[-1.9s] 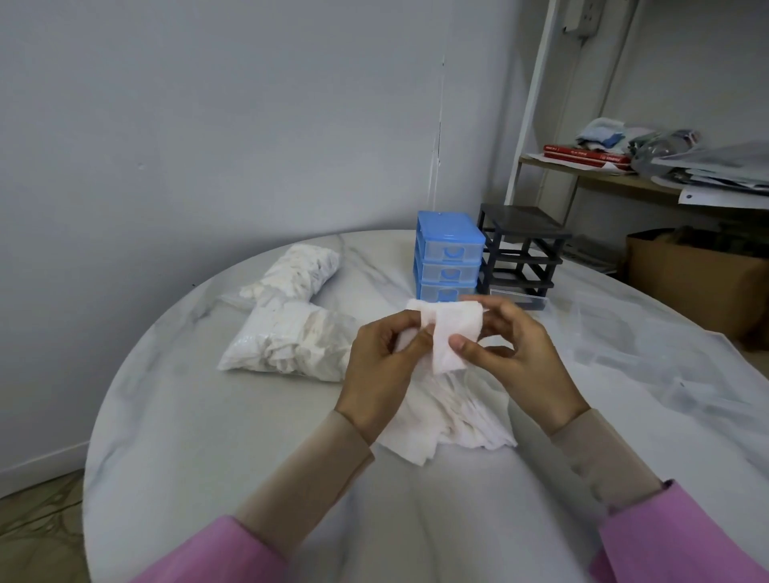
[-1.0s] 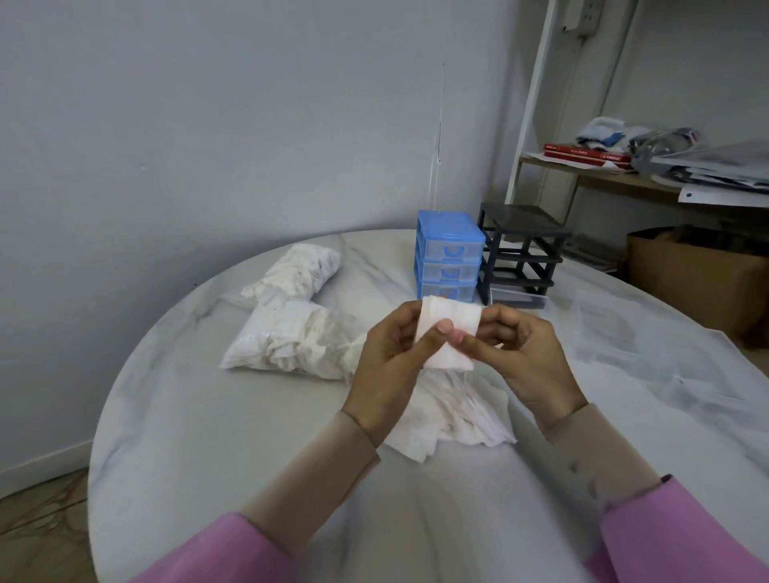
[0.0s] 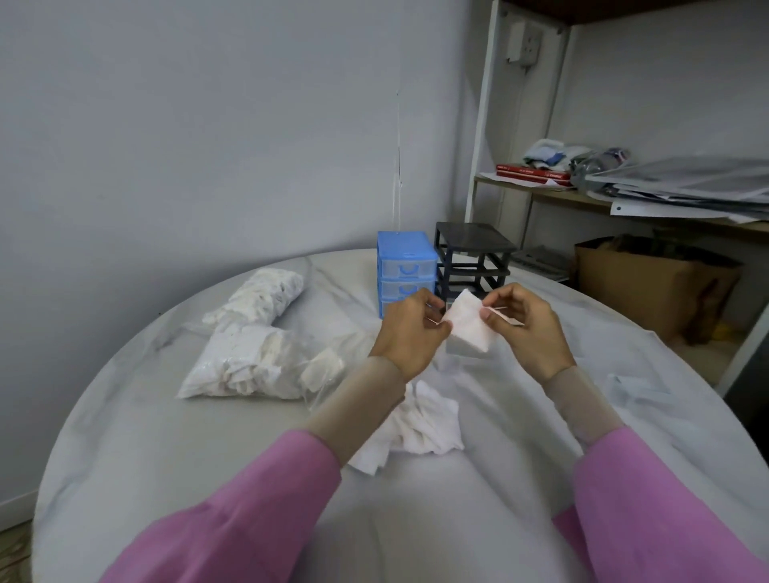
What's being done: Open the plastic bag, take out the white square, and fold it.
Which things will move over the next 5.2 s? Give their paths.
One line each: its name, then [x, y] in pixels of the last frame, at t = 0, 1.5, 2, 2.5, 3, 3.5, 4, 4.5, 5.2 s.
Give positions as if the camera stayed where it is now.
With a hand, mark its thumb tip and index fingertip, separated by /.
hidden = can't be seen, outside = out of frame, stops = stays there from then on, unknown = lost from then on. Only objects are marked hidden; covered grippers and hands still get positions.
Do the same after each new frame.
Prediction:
white cotton square stack: [469, 322] [468, 382] [462, 382] [462, 386] stops
white cotton square stack: hidden hidden [436, 421] [429, 398] [416, 354] [402, 347] [404, 351] [407, 354] [405, 360]
left hand: [444, 318]/[443, 305] [442, 375]/[455, 369] [436, 411]/[423, 397] [423, 376]/[412, 374] [402, 334]/[394, 332] [393, 339]/[388, 323] [383, 342]/[385, 328] [380, 346]/[388, 336] [407, 351]/[395, 343]
right hand: [481, 312]/[483, 304] [469, 369]/[466, 367] [461, 372]/[457, 379] [463, 366]/[460, 373] [458, 362]/[453, 363] [431, 332]/[427, 331] [411, 348]/[428, 342] [412, 342]/[426, 341] [407, 346]/[421, 345]

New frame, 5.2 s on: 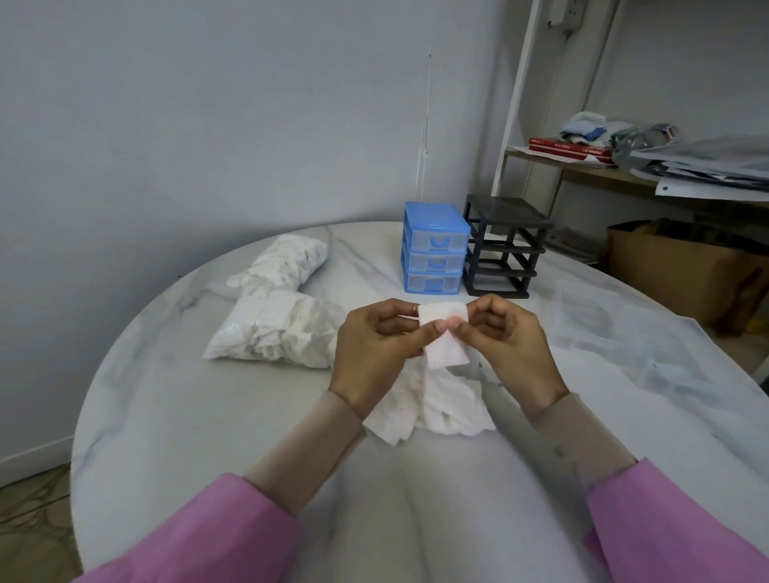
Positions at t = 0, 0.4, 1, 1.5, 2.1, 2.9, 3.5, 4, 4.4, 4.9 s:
white cotton square stack: [443, 333] [406, 324] [408, 323] [454, 346] [429, 327] [398, 303] [409, 326] [436, 332] stops
white cotton square: hidden [449, 392] [451, 384] [455, 346] hidden hidden hidden hidden hidden hidden
small bunch of white cotton squares: hidden hidden hidden hidden [449, 399] [438, 373] [452, 325] [443, 334] [445, 334] [450, 331]
left hand: [447, 323]/[434, 315] [397, 314]/[384, 302] [398, 312]/[390, 301] [432, 331]/[443, 323] [422, 317]/[418, 312] [386, 291]/[391, 295] [406, 313]/[387, 299] [411, 309]/[428, 316] [428, 311]/[434, 327] [427, 318]/[433, 318]
right hand: [445, 319]/[460, 318] [425, 396]/[420, 350] [427, 377]/[441, 371] [452, 330]/[464, 320] [452, 316]/[461, 310] [435, 357]/[436, 348] [453, 323]/[478, 311] [445, 329]/[464, 318] [443, 330]/[459, 313] [449, 322]/[461, 314]

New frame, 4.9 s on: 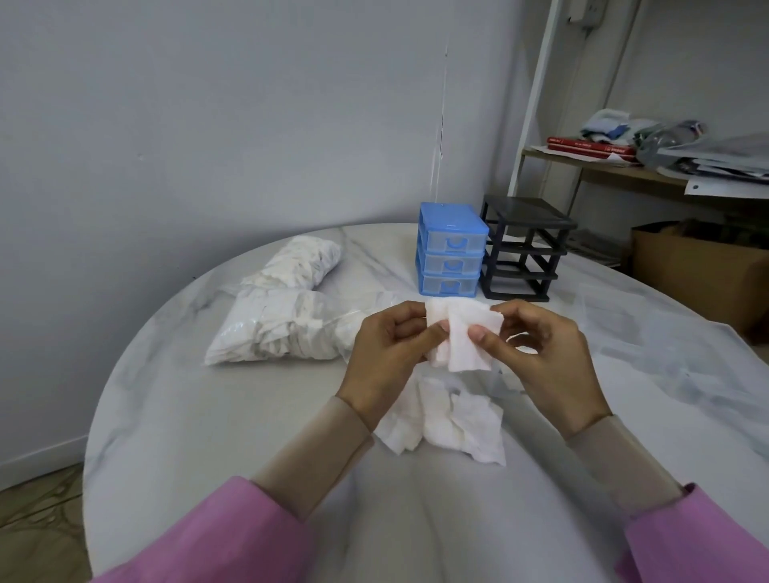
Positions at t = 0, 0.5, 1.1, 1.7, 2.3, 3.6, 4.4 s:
white cotton square stack: [461, 334] [451, 328] [463, 329] [466, 312] [459, 323] [466, 350] [456, 333]
small bunch of white cotton squares: [471, 335] [482, 339] [487, 333] [493, 316] [475, 330] [474, 351] [469, 333]
left hand: [446, 322]/[452, 321] [428, 312]/[442, 314] [435, 310]/[445, 322] [411, 310]/[412, 300] [417, 309]/[439, 303] [442, 314]/[460, 334] [426, 304]/[433, 334]
right hand: [469, 326]/[482, 317] [480, 336]/[486, 331] [475, 329]/[484, 299] [492, 312]/[493, 291] [472, 325]/[472, 317] [471, 338]/[474, 327] [480, 323]/[492, 320]

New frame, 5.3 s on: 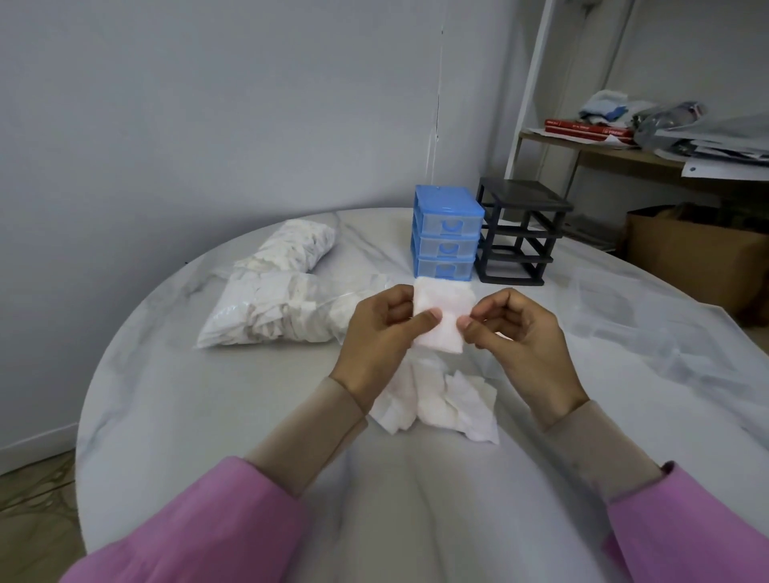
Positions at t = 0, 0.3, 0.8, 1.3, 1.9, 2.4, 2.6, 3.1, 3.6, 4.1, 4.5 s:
white cotton square stack: [441, 314] [398, 283] [402, 291] [447, 334] [457, 339] [419, 314] [420, 315] [417, 317] [438, 349] [454, 333] [455, 339]
white cotton square: hidden [436, 393] [436, 389] [453, 337] [459, 339] hidden hidden hidden hidden hidden hidden
white cotton square: hidden hidden hidden [474, 412] [474, 412] [474, 412] [472, 405] [468, 352] [455, 321] [457, 321] [454, 335]
left hand: [439, 311]/[443, 305] [394, 269]/[401, 275] [399, 277]/[401, 289] [438, 301]/[448, 319] [452, 303]/[460, 329] [411, 291]/[398, 318] [412, 290]/[400, 319] [417, 298]/[413, 309] [430, 319]/[449, 322] [437, 298]/[456, 318] [444, 301]/[461, 320]
right hand: [455, 318]/[473, 317] [429, 372]/[424, 352] [424, 361]/[429, 362] [457, 317]/[476, 299] [453, 311]/[477, 299] [451, 390]/[436, 362] [458, 405]/[432, 364] [467, 349]/[465, 323] [458, 313]/[479, 302] [459, 313]/[480, 310] [459, 320]/[472, 318]

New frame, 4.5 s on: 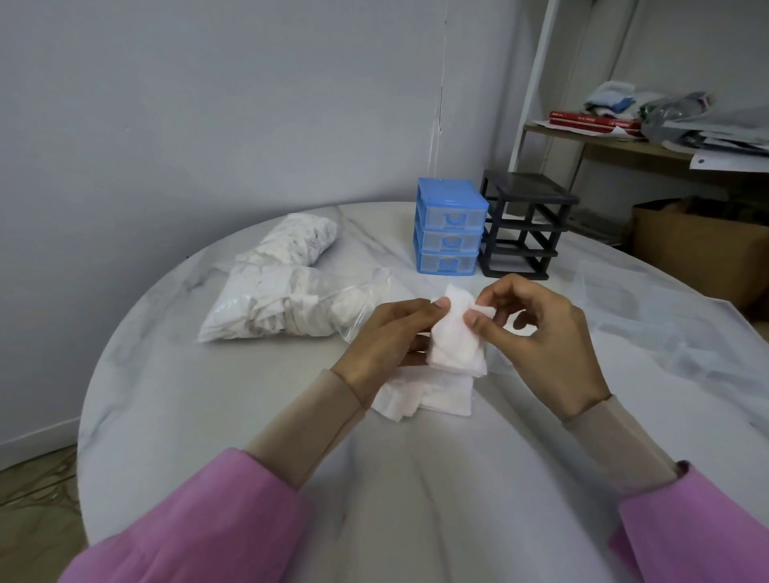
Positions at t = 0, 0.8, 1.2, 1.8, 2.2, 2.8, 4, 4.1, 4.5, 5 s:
white cotton square stack: [459, 333] [458, 330] [457, 332] [502, 277] [532, 284] [526, 304] [519, 300] stops
loose bunch of white cotton squares: [423, 394] [423, 394] [423, 394] [423, 394] [423, 394] [423, 394] [423, 394] [416, 390] [428, 377] [487, 312]
left hand: [448, 294]/[465, 314] [438, 302]/[458, 313] [449, 291]/[464, 305] [485, 274]/[481, 267] [490, 289]/[492, 283] [506, 308]/[514, 287] [400, 349]/[424, 330] [392, 363]/[409, 339] [410, 362]/[404, 319] [444, 289]/[441, 266]
right hand: [463, 314]/[477, 311] [460, 315]/[477, 298] [456, 320]/[475, 294] [519, 285]/[531, 262] [553, 278]/[555, 263] [535, 288]/[538, 276] [414, 359]/[414, 323] [401, 376]/[405, 322] [419, 371]/[422, 347] [477, 309]/[475, 294]

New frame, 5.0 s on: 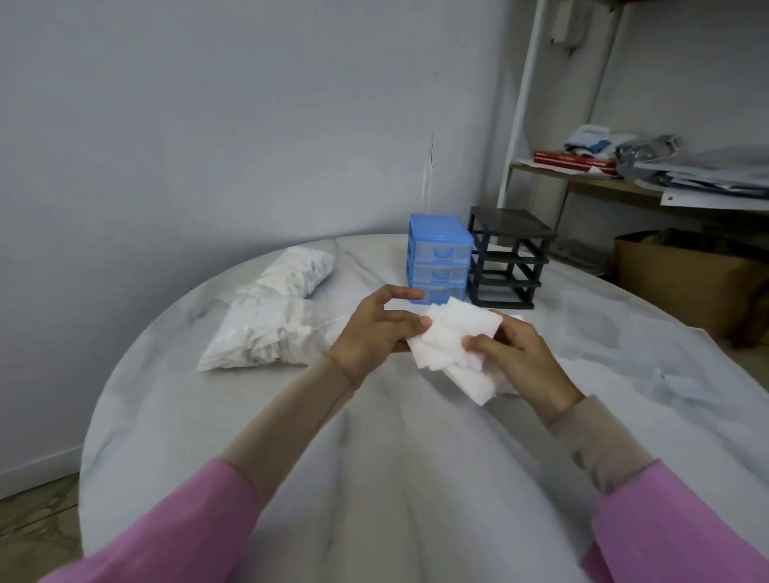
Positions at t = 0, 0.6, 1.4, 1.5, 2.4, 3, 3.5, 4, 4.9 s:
loose bunch of white cotton squares: [458, 344] [464, 332] [447, 337] [448, 339] [440, 338] [445, 333] [436, 340] [430, 348] [439, 351]
left hand: [428, 320]/[426, 299] [431, 347]/[432, 324] [429, 337]/[434, 333] [434, 339]/[440, 328] [427, 331]/[449, 328] [423, 313]/[455, 318] [438, 325]/[455, 332] [423, 325]/[440, 322] [433, 321]/[449, 337]
right hand: [460, 339]/[457, 325] [485, 328]/[479, 321] [459, 329]/[464, 333] [461, 331]/[469, 342] [444, 334]/[455, 346] [444, 338]/[467, 323] [443, 350]/[453, 336] [431, 349]/[440, 345] [448, 347]/[461, 346]

